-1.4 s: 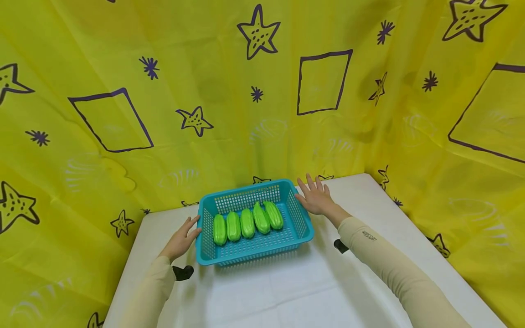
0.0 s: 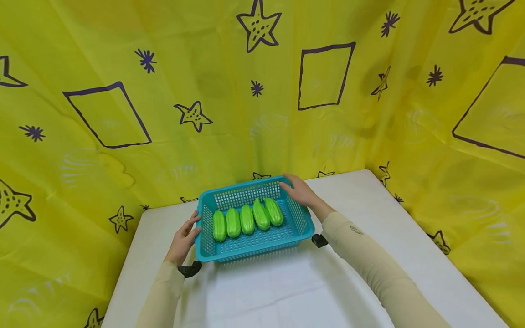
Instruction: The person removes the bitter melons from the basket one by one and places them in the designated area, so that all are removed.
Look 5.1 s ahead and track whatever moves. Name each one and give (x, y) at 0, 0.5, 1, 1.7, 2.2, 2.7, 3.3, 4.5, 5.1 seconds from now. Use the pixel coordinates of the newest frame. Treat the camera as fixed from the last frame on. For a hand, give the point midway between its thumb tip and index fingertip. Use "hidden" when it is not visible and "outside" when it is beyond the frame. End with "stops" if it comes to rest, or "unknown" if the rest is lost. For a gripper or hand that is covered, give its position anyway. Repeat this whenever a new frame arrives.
green bitter melon: (274, 212) (274, 212) (274, 212) (275, 211) (275, 212) (275, 210) (271, 197) (282, 182) (302, 181)
right hand: (286, 179) (276, 186) (272, 198) (273, 208) (273, 209) (272, 205) (268, 192) (282, 175) (302, 174)

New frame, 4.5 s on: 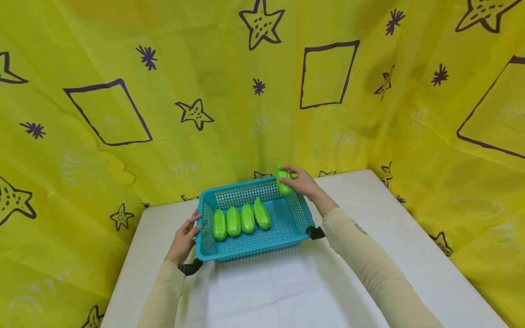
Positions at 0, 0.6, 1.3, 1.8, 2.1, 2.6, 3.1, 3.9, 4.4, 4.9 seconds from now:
green bitter melon: (284, 181) (303, 181) (316, 189) (319, 198) (320, 203) stops
right hand: (284, 174) (303, 174) (316, 183) (318, 193) (319, 197) (319, 199) (319, 198) (318, 199) (319, 195) (324, 182)

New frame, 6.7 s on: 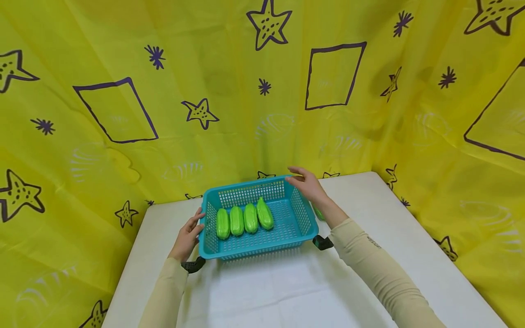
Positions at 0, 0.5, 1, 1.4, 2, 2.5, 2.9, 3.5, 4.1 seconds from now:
right hand: (291, 174) (282, 178) (275, 180) (273, 179) (264, 189) (263, 197) (263, 205) stops

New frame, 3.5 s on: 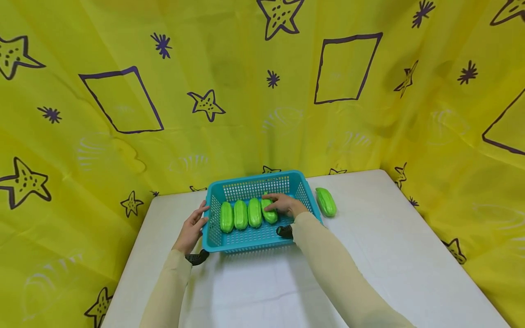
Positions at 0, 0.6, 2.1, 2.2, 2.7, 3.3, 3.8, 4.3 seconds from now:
green bitter melon: (269, 210) (270, 211) (271, 206) (271, 205) (268, 196) (277, 183) (299, 179) (333, 184)
right hand: (266, 205) (268, 205) (269, 199) (269, 198) (267, 189) (274, 177) (297, 171) (333, 175)

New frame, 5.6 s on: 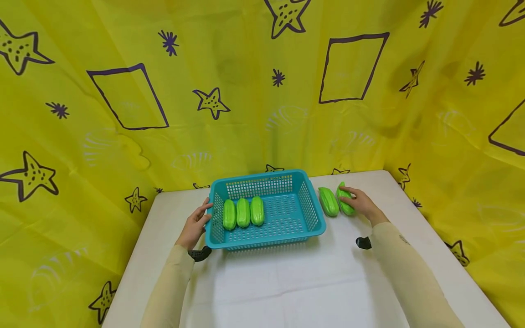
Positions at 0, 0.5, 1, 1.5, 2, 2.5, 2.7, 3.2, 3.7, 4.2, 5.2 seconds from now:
right hand: (344, 193) (343, 193) (342, 192) (343, 192) (344, 190) (343, 176) (340, 171) (327, 165) (311, 170) (300, 169) (274, 180)

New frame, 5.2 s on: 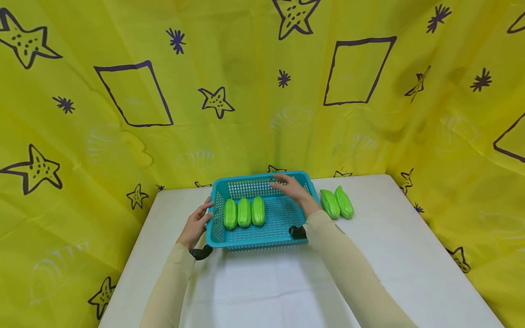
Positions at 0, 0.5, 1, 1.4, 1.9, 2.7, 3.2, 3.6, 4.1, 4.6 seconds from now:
green bitter melon: (258, 211) (258, 211) (258, 211) (258, 211) (258, 212) (259, 211) (264, 211) (265, 209) (265, 203) (266, 191)
right hand: (277, 181) (270, 187) (264, 195) (263, 198) (259, 201) (259, 204) (261, 205) (263, 202) (263, 196) (265, 185)

